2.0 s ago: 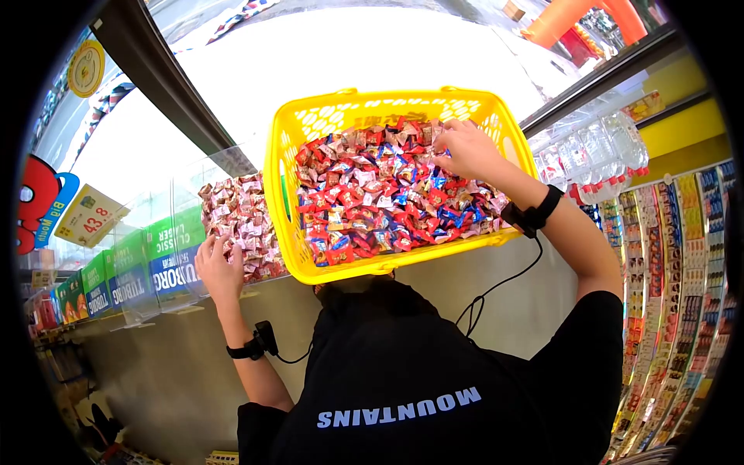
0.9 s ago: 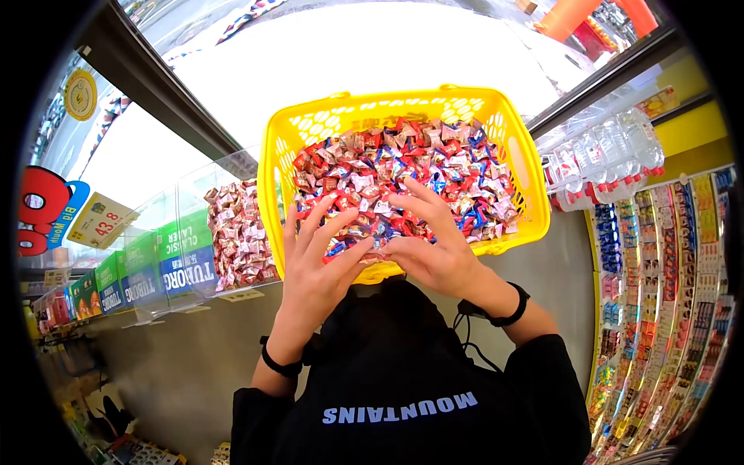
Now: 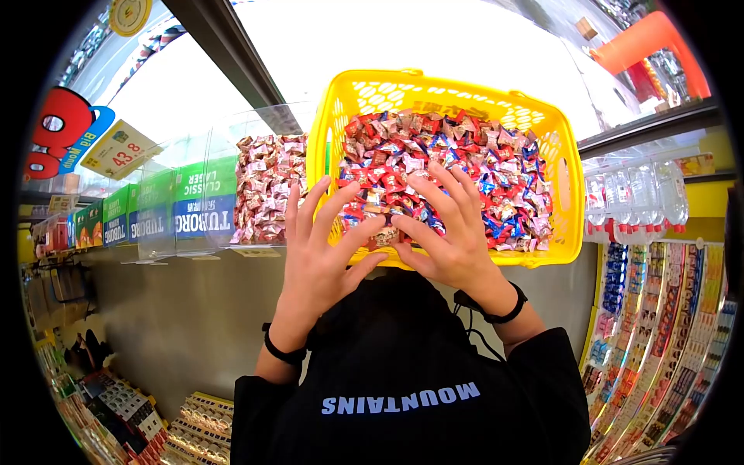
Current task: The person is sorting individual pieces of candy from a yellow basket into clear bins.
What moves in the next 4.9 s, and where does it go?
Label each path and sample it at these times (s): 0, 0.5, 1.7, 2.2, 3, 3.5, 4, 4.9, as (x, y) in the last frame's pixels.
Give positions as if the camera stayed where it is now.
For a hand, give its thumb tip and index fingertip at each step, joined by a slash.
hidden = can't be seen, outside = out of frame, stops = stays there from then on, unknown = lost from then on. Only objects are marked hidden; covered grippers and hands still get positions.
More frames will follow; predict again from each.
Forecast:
brown-pink wrapped candy: (386, 236) (264, 202) hidden hidden hidden hidden hidden hidden
brown-pink wrapped candy: hidden hidden hidden (490, 153) (406, 249) (335, 212) (292, 206) hidden
left hand: (374, 250)/(374, 221) (270, 209)/(257, 191) (383, 227)/(385, 199) (385, 225)/(383, 195) (389, 254)/(385, 247) (320, 220)/(313, 215) (286, 207)/(280, 206) (536, 177)/(559, 159)
right hand: (401, 238)/(402, 221) (389, 234)/(387, 212) (491, 158)/(485, 147) (488, 167)/(489, 158) (407, 265)/(410, 246) (399, 245)/(398, 227) (393, 243)/(391, 229) (568, 219)/(572, 207)

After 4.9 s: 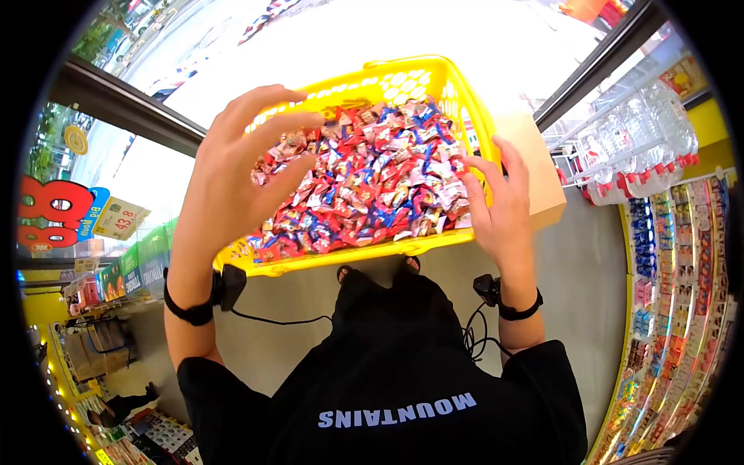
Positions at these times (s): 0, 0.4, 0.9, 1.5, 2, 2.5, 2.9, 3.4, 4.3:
brown-pink wrapped candy: hidden hidden (401, 153) (222, 223) (205, 245) (230, 247) hidden hidden hidden
pink wrapped candy: hidden hidden hidden hidden hidden hidden hidden (447, 178) (210, 280)
left hand: (294, 153)/(309, 119) (405, 144)/(416, 129) (395, 157)/(391, 149) (219, 229)/(210, 228) (206, 249)/(200, 248) (229, 252)/(227, 246) (230, 247)/(224, 236) (236, 247)/(230, 232) (219, 284)/(209, 274)
right hand: (468, 178)/(468, 160) (469, 177)/(469, 157) (464, 181)/(468, 158) (464, 183)/(465, 165) (451, 181)/(456, 172) (449, 182)/(454, 172) (438, 189)/(451, 175) (453, 185)/(456, 163) (210, 284)/(207, 272)

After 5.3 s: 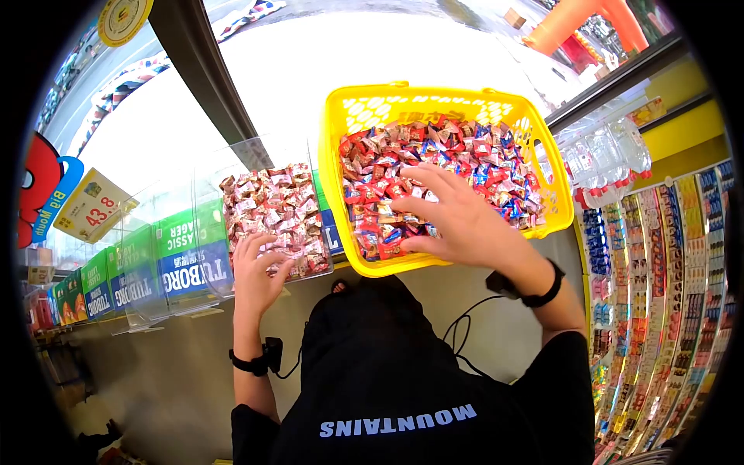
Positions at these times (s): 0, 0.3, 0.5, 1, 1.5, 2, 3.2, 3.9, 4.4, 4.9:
reddish-pink wrapped candy: hidden hidden hidden hidden (358, 158) (342, 305) (295, 248) hidden hidden hidden
left hand: (288, 263)/(282, 260) (293, 259)/(285, 257) (292, 257)/(285, 252) (291, 257)/(283, 250) (291, 258)/(285, 249) (341, 293)/(338, 271) (298, 254)/(294, 249) (300, 254)/(292, 238) stops
right hand: (405, 240)/(397, 207) (399, 198)/(385, 168) (371, 184)/(362, 163) (357, 166)/(360, 160) (360, 167)/(361, 161) (350, 304)/(336, 294) (369, 261)/(356, 252) (370, 262)/(354, 251) (361, 180)/(352, 155) (349, 173)/(349, 162)

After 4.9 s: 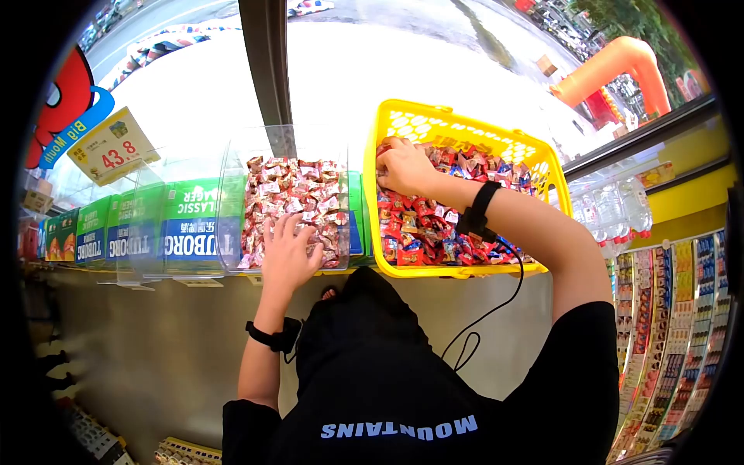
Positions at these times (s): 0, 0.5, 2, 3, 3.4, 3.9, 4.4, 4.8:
pink wrapped candy: hidden (401, 219) (266, 253) hidden hidden hidden hidden hidden
pink wrapped candy: hidden hidden hidden hidden hidden (412, 241) (374, 269) (307, 224)
left hand: (318, 246)/(310, 231) (322, 247)/(318, 229) (268, 258)/(264, 254) (302, 236)/(296, 224) (297, 237)/(292, 225) (323, 248)/(319, 226) (361, 275)/(367, 261) (303, 231)/(300, 230)
right hand: (379, 180)/(381, 170) (407, 226)/(418, 215) (371, 268)/(369, 248) (398, 189)/(403, 174) (395, 171)/(394, 170) (432, 240)/(432, 234) (394, 271)/(399, 260) (386, 265)/(387, 243)

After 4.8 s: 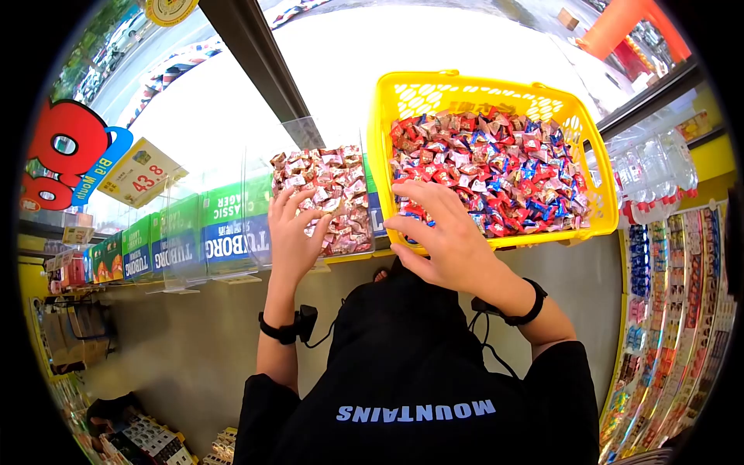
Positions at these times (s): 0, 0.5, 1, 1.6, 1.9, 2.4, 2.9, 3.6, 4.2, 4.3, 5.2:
pink wrapped candy: (328, 212) (346, 216) hidden hidden hidden hidden hidden hidden hidden hidden hidden
pink wrapped candy: hidden hidden hidden hidden hidden hidden (431, 174) (367, 204) (322, 208) (318, 210) hidden
left hand: (325, 219)/(322, 218) (345, 220)/(339, 221) (330, 193)/(321, 178) (398, 160)/(413, 144) (384, 171)/(391, 162) (385, 174)/(387, 158) (413, 172)/(407, 163) (354, 215)/(358, 201) (316, 215)/(312, 201) (314, 218)/(312, 204) (321, 231)/(321, 216)
right hand: (400, 246)/(394, 222) (398, 246)/(398, 218) (396, 245)/(396, 217) (500, 218)/(509, 192) (510, 212)/(519, 190) (512, 211)/(519, 188) (483, 207)/(495, 179) (374, 215)/(374, 196) (445, 204)/(454, 187) (480, 197)/(488, 184) (459, 157)/(467, 150)

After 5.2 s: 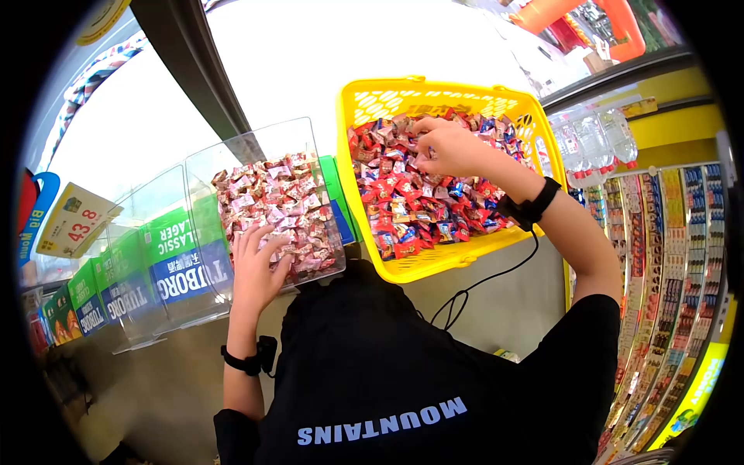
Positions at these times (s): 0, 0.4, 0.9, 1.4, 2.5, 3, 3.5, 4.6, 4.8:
pink wrapped candy: (423, 156) (401, 236) (374, 272) (363, 271) hidden hidden hidden hidden hidden
pink wrapped candy: hidden hidden hidden hidden hidden hidden (393, 182) (347, 264) (346, 264)
left hand: (285, 257)/(283, 242) (319, 253)/(316, 220) (353, 269)/(370, 254) (354, 283)/(357, 255) (293, 248)/(279, 229) (287, 248)/(275, 237) (288, 253)/(282, 238) (345, 272)/(336, 267) (339, 273)/(332, 270)
right hand: (421, 166)/(429, 158) (404, 242)/(417, 232) (385, 274)/(389, 258) (377, 281)/(373, 270) (412, 215)/(406, 205) (369, 170)/(359, 168) (399, 184)/(402, 175) (366, 266)/(359, 254) (363, 266)/(356, 250)

